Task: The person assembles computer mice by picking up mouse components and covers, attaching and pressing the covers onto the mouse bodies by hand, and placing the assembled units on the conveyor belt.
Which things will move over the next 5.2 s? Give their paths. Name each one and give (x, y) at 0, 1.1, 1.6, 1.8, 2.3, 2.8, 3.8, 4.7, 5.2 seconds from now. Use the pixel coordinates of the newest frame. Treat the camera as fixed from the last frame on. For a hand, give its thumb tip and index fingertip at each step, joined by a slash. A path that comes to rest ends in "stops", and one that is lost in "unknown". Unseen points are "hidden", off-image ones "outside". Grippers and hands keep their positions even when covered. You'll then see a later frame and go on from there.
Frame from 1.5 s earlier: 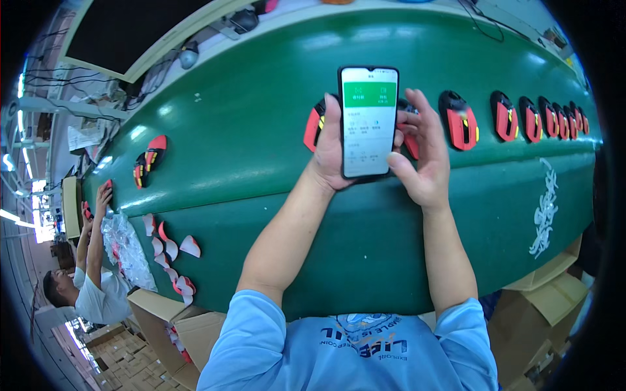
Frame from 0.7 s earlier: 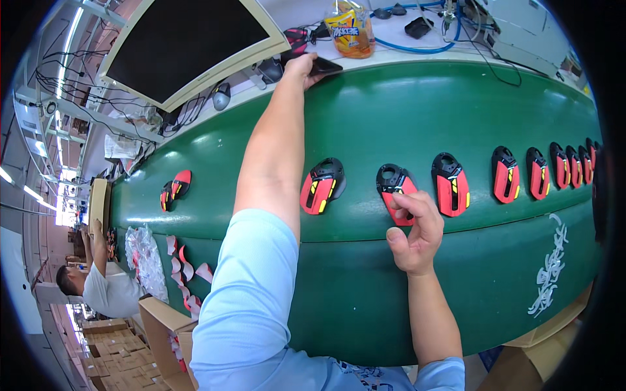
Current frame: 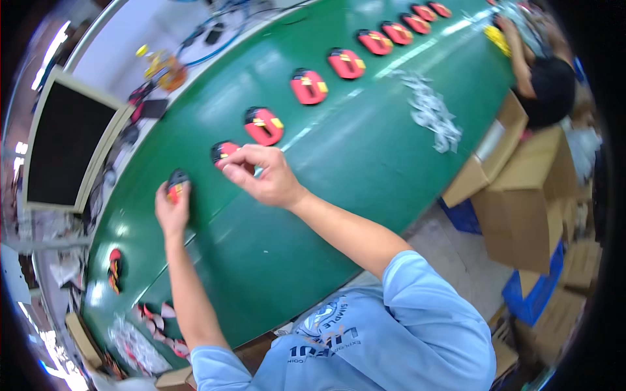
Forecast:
red and black mouse shell: (177, 188) (280, 252) (287, 254) (288, 255) (290, 253) (278, 257) (278, 257) (286, 251) (284, 253)
curved red mouse cover: (167, 310) (167, 310) (167, 310) (167, 310) (167, 310) (166, 302) (257, 292) (283, 255) (288, 252)
small white plastic strip: hidden (416, 144) (295, 250) (294, 255) (297, 250) hidden hidden hidden hidden
left hand: (186, 183)/(167, 181) (293, 257)/(263, 230) (305, 258)/(286, 235) (304, 258)/(287, 238) (303, 259)/(287, 238) (197, 273)/(170, 278) (270, 277)/(244, 247) (286, 269)/(274, 245) (287, 270)/(276, 245)
right hand: (228, 171)/(227, 167) (419, 160)/(423, 160) (303, 250)/(304, 244) (303, 254)/(304, 248) (320, 271)/(304, 250) (337, 231)/(320, 205) (283, 276)/(260, 258) (307, 251)/(285, 229) (313, 252)/(287, 230)

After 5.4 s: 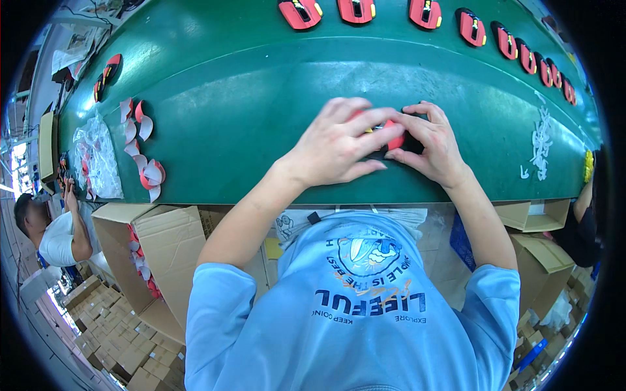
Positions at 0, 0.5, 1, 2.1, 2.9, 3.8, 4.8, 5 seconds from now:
red and black mouse shell: (376, 135) (379, 138) (382, 141) (365, 134) (363, 170) (358, 187) (369, 187) (369, 187)
curved red mouse cover: (395, 134) (392, 142) (390, 151) (393, 133) hidden hidden hidden hidden
left hand: (374, 154)/(389, 119) (373, 157)/(392, 131) (376, 155)/(390, 127) (367, 151)/(369, 117) (363, 201)/(367, 188) (361, 217)/(361, 207) (376, 214)/(373, 205) (374, 211)/(368, 202)
right hand: (395, 153)/(392, 112) (332, 111)/(337, 104) (357, 81)/(357, 86) (379, 155)/(382, 114) (380, 201)/(381, 186) (377, 221)/(385, 202) (383, 215)/(390, 194) (387, 217)/(390, 200)

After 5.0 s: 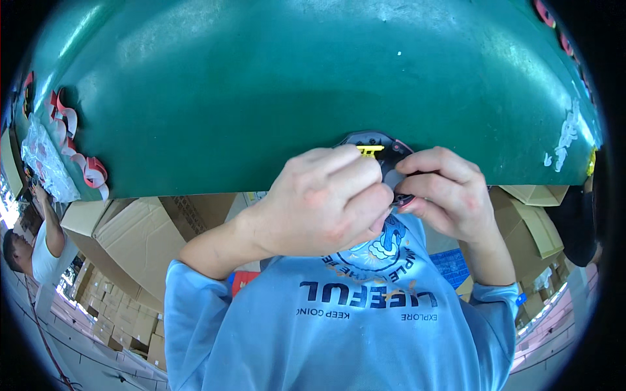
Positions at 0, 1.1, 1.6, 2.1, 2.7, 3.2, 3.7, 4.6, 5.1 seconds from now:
red and black mouse shell: (376, 164) (354, 250) (376, 263) (349, 255) (350, 254) (349, 251) (348, 244) (351, 238) (357, 241)
curved red mouse cover: hidden hidden hidden hidden hidden (386, 248) (379, 242) (378, 234) hidden
left hand: (383, 206)/(376, 196) (355, 281)/(335, 277) (394, 279)/(395, 227) (367, 259)/(374, 233) (362, 282)/(368, 243) (349, 265)/(347, 250) (357, 259)/(344, 244) (366, 251)/(352, 237) (359, 262)/(349, 253)
right hand: (397, 209)/(405, 186) (375, 267)/(379, 249) (396, 281)/(414, 258) (383, 249)/(378, 245) (373, 259)/(373, 247) (382, 253)/(384, 234) (379, 245)/(374, 232) (376, 244)/(379, 223) (378, 248)/(379, 233)

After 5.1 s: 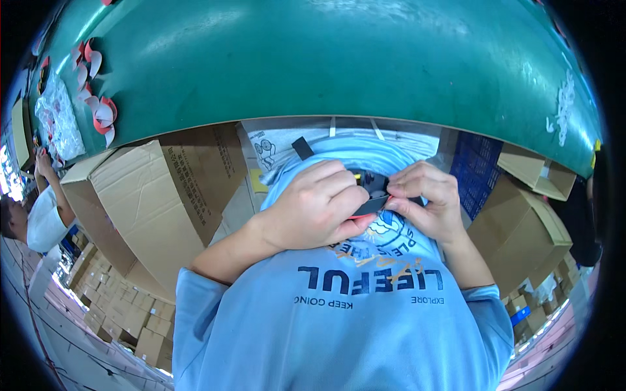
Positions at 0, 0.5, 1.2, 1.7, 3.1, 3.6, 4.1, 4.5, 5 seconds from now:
red and black mouse shell: (364, 193) (378, 177) (348, 214) (349, 221) (375, 218) (374, 208) (342, 190) (344, 194) (352, 210)
left hand: (366, 217)/(355, 202) (349, 206)/(357, 216) (406, 184)/(374, 179) (384, 193)/(376, 193) (348, 192)/(337, 186) (348, 186)/(359, 165) (302, 157)/(336, 131) (302, 163)/(334, 146) (322, 176)/(339, 171)
right hand: (386, 204)/(386, 184) (397, 218)/(408, 193) (395, 214)/(398, 206) (383, 207)/(384, 201) (376, 191)/(381, 184) (392, 199)/(372, 163) (362, 171)/(353, 123) (356, 175)/(350, 154) (357, 193)/(356, 185)

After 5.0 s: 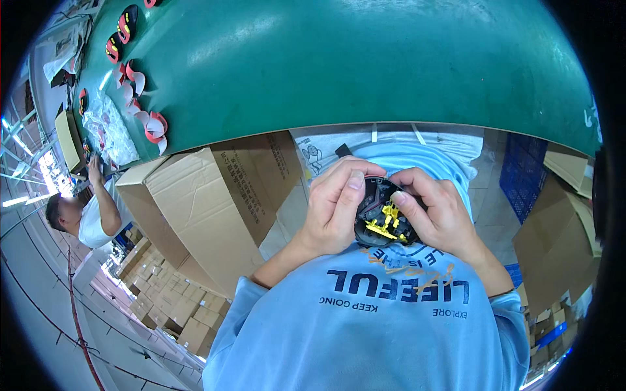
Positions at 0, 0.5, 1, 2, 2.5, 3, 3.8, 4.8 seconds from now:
red and black mouse shell: (387, 212) (388, 218) (395, 120) hidden hidden hidden hidden hidden
red and black mouse shell: hidden hidden outside outside outside (288, 28) (357, 44) (413, 49)
small white plastic strip: hidden hidden hidden hidden hidden hidden (579, 101) (418, 37)
left hand: (358, 179)/(377, 173) (367, 186)/(377, 183) (373, 120)/(379, 79) (269, 3)/outside outside (289, 44)/outside (359, 60)/(347, 11) (413, 67)/(410, 17)
right hand: (394, 195)/(394, 186) (387, 201)/(399, 197) (413, 120)/(415, 91) unknown

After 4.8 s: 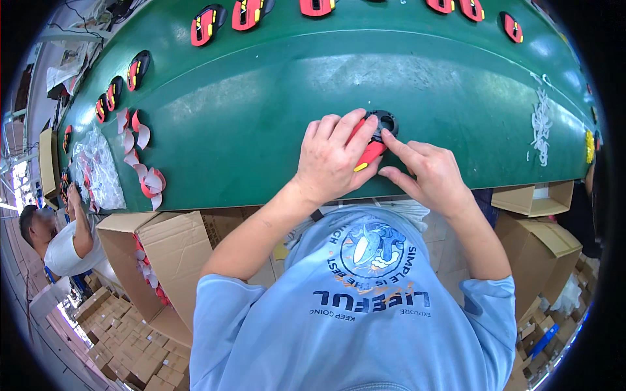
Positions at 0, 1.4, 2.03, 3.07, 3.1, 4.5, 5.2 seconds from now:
red and black mouse shell: (373, 140) (358, 141) (350, 148) (351, 149) (352, 149) (347, 143) hidden
curved red mouse cover: (155, 181) (391, 120) (394, 108) (385, 138) (387, 137) (371, 138) hidden
left hand: (372, 155)/(373, 118) (382, 154)/(351, 96) (339, 168)/(345, 127) (343, 169)/(349, 129) (343, 169)/(349, 129) (349, 163)/(360, 136) (349, 168)/(362, 143)
right hand: (388, 173)/(383, 130) (396, 125)/(389, 93) (396, 113)/(385, 91) (376, 161)/(364, 117) (377, 160)/(364, 118) (369, 162)/(364, 122) (292, 150)/(299, 142)

